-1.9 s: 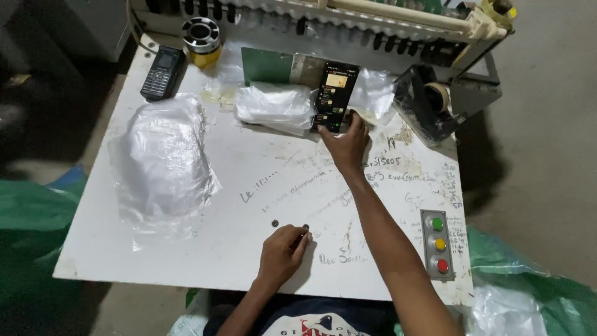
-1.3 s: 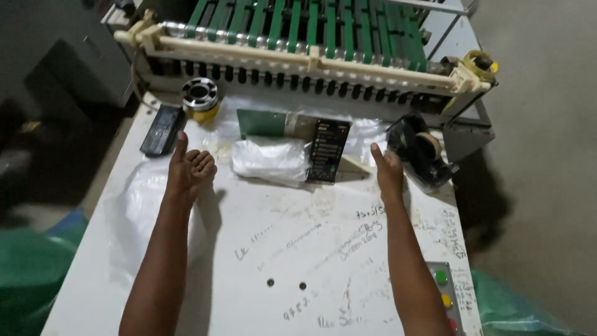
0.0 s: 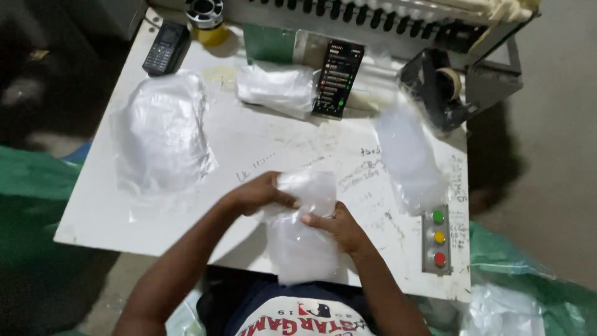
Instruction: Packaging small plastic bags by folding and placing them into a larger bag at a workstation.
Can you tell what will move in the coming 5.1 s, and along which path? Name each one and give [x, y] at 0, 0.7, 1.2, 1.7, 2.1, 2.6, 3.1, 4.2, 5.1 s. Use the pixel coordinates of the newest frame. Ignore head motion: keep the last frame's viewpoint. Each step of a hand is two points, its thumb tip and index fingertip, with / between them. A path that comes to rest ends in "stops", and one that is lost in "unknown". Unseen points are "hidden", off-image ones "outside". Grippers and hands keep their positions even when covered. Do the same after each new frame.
stack of small clear plastic bags: [304, 227] [319, 207] [304, 196] [309, 216] [331, 219] [406, 220] [349, 220] [357, 221] [359, 207]
clear plastic packaging bag: hidden hidden hidden hidden [164, 172] [249, 172] [312, 197] [324, 209] [340, 194]
left hand: [299, 206]/[303, 189] [300, 213]/[299, 214] [307, 189]/[292, 166] [307, 208]/[306, 204] [159, 178]/[139, 177] [274, 196]/[275, 188] [296, 192]/[306, 201] [314, 208]/[307, 188] [330, 211]/[334, 199]
right hand: [301, 220]/[304, 209] [331, 227]/[327, 214] [304, 224]/[300, 193] [312, 223]/[316, 199] [342, 216]/[347, 205] [395, 212]/[425, 229] [364, 246]/[342, 220] [350, 237]/[368, 211] [362, 209]/[364, 195]

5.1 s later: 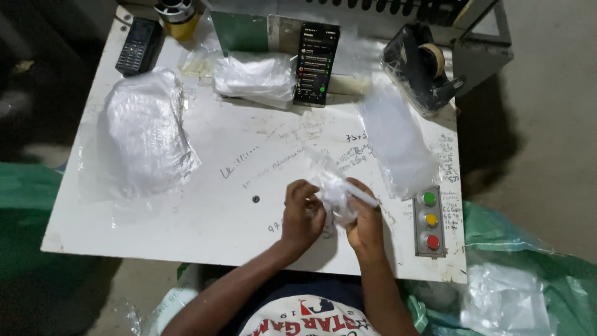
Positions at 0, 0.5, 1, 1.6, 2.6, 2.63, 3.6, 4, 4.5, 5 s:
stack of small clear plastic bags: [343, 194] [333, 175] [294, 181] [320, 202] [317, 222] [312, 224] [297, 245] [282, 220] [277, 180] [296, 184]
clear plastic packaging bag: [325, 182] [330, 171] [295, 179] [320, 202] [317, 222] [312, 224] [297, 245] [282, 220] [277, 180] [296, 184]
left hand: [315, 200]/[317, 188] [337, 212]/[340, 212] [311, 212]/[314, 202] [299, 191]/[303, 171] [304, 195]/[307, 202] [299, 197]/[302, 202] [295, 220]/[292, 212] [284, 205]/[283, 211] [274, 196]/[271, 191] [306, 201]/[301, 193]
right hand: [349, 196]/[350, 181] [346, 166]/[341, 182] [320, 179]/[307, 191] [297, 163]/[305, 140] [325, 238]/[323, 230] [325, 235]/[326, 223] [306, 219]/[312, 222] [363, 197]/[348, 177] [447, 67]/[443, 83] [409, 138]/[408, 138]

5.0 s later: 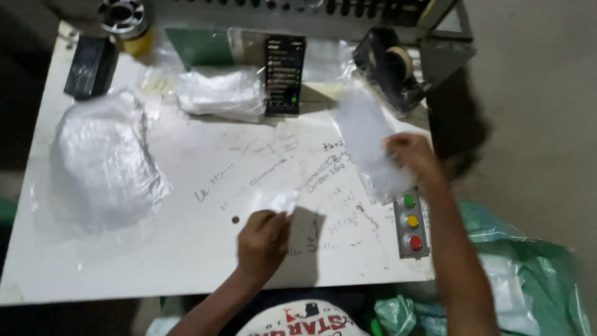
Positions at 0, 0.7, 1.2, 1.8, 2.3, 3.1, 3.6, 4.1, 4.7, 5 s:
stack of small clear plastic bags: [276, 207] [343, 242] [497, 292] [497, 292] [497, 292] [497, 292] [497, 292] hidden hidden hidden
stack of small clear plastic bags: [371, 145] [371, 145] [371, 145] [363, 146] [301, 228] [283, 193] [260, 192] [264, 214] [292, 224] [291, 244]
clear plastic packaging bag: [276, 207] [343, 242] [497, 292] [497, 292] [497, 292] [497, 292] [497, 292] hidden hidden hidden
left hand: [289, 221]/[283, 214] [318, 223]/[316, 214] [296, 230]/[298, 223] [295, 223]/[285, 206] [306, 221]/[292, 231] [279, 217]/[283, 209] [272, 204]/[247, 187] [262, 211]/[257, 203] [86, 209]/[62, 213] [92, 217]/[88, 212]
right hand: [386, 144]/[385, 143] [355, 237]/[360, 222] [452, 204]/[456, 195] [359, 154]/[374, 140] [334, 216]/[338, 198] [313, 195]/[315, 178] [273, 250]/[269, 200] [269, 218]/[269, 197] [296, 225]/[305, 200] [305, 248]/[294, 230]

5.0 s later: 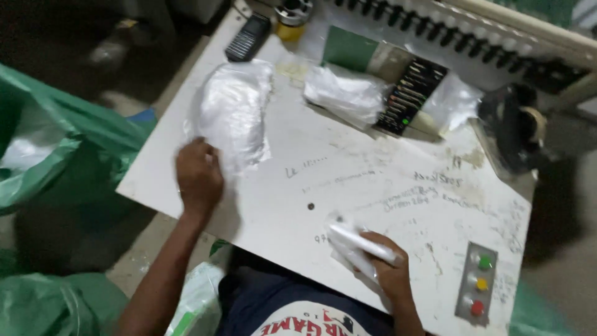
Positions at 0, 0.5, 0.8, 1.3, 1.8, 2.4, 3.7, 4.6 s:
stack of small clear plastic bags: [359, 247] [463, 271] [400, 247] [399, 253] [407, 238] [399, 244] [390, 223] [358, 233]
clear plastic packaging bag: [222, 145] [380, 245] [386, 227] [369, 237] [380, 224] [379, 218] [378, 215] [357, 233]
left hand: [210, 153]/[210, 148] [358, 205]/[367, 224] [363, 220]/[358, 216] [362, 235]/[361, 226] [357, 220]/[365, 209] [374, 224]/[373, 213] [407, 252]/[406, 251] [370, 231]/[374, 210]
right hand: [366, 258]/[361, 237] [459, 267]/[473, 255] [410, 273]/[398, 246] [400, 251]/[400, 245] [405, 250]/[407, 224] [391, 250]/[395, 241] [395, 245]/[402, 244] [390, 235]/[384, 229]

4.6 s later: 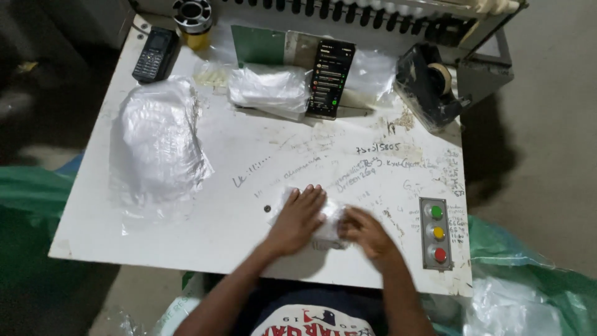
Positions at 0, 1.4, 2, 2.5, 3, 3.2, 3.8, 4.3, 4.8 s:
stack of small clear plastic bags: [319, 220] [318, 235] [314, 256] [238, 170] stops
clear plastic packaging bag: [319, 220] [318, 235] [314, 256] [238, 170] stops
stack of small clear plastic bags: hidden hidden hidden [219, 44] [248, 27] [249, 43] [207, 100] [300, 242] [302, 243]
stack of small clear plastic bags: [373, 77] [373, 77] [373, 77] [373, 77] [360, 44] [339, 49] [394, 152] [393, 162] [393, 162]
left hand: [326, 215]/[327, 195] [298, 209]/[296, 201] [315, 232]/[307, 230] [244, 129]/[223, 110] outside/[224, 27] [239, 52]/[233, 57] [211, 118]/[191, 101] [288, 244]/[284, 237] [291, 250]/[289, 237]
right hand: [348, 213]/[342, 209] [350, 220]/[351, 213] [323, 232]/[330, 233] [385, 126]/[384, 121] [348, 58]/[372, 61] [355, 57]/[374, 57] [381, 207]/[386, 158] [336, 81]/[339, 85] [346, 82]/[348, 89]

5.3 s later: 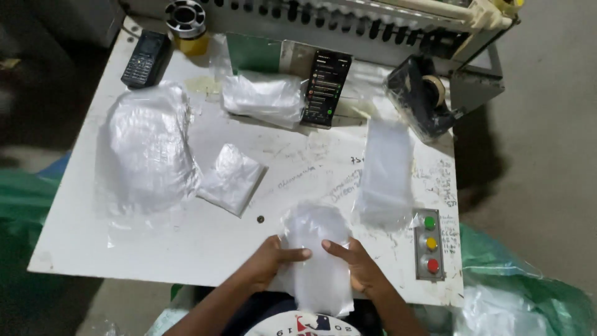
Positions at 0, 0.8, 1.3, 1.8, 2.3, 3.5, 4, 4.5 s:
stack of small clear plastic bags: [319, 257] [307, 214] [306, 226] [337, 227] [320, 250] [348, 232] [349, 238] [356, 221]
clear plastic packaging bag: hidden hidden hidden [157, 185] [143, 167] [324, 222] [329, 223] [337, 213]
left hand: [325, 253]/[315, 247] [305, 211]/[291, 194] [298, 216]/[294, 207] [143, 195]/[129, 198] [120, 186]/[114, 185] [304, 207]/[303, 219] [323, 232]/[308, 229] [324, 223]/[328, 218]
right hand: [318, 242]/[317, 233] [310, 265]/[327, 205] [307, 238]/[316, 219] [338, 227]/[348, 211] [326, 243]/[324, 231] [378, 257]/[349, 233] [339, 250]/[342, 240] [360, 227]/[364, 210]

